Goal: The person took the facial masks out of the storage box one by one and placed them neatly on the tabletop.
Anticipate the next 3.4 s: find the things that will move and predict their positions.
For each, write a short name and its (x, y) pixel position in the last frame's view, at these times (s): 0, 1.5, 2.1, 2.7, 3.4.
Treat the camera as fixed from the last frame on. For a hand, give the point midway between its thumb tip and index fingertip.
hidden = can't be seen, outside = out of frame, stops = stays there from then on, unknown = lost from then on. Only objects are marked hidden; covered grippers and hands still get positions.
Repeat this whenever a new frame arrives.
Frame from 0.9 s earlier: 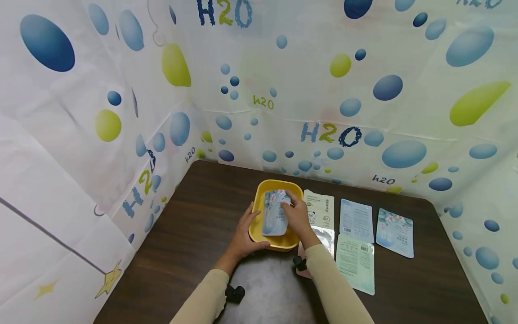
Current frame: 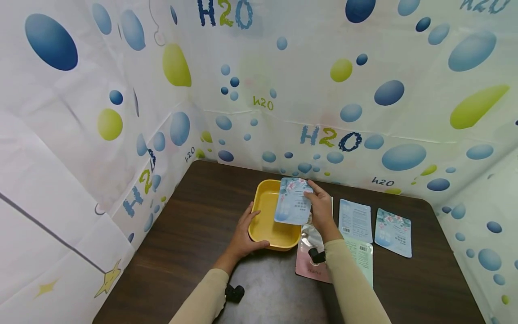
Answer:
light blue floral facial mask packet: (294, 201) (361, 206) (388, 240) (396, 275) (395, 277)
right hand: (301, 185) (370, 191) (392, 223) (398, 258) (398, 263)

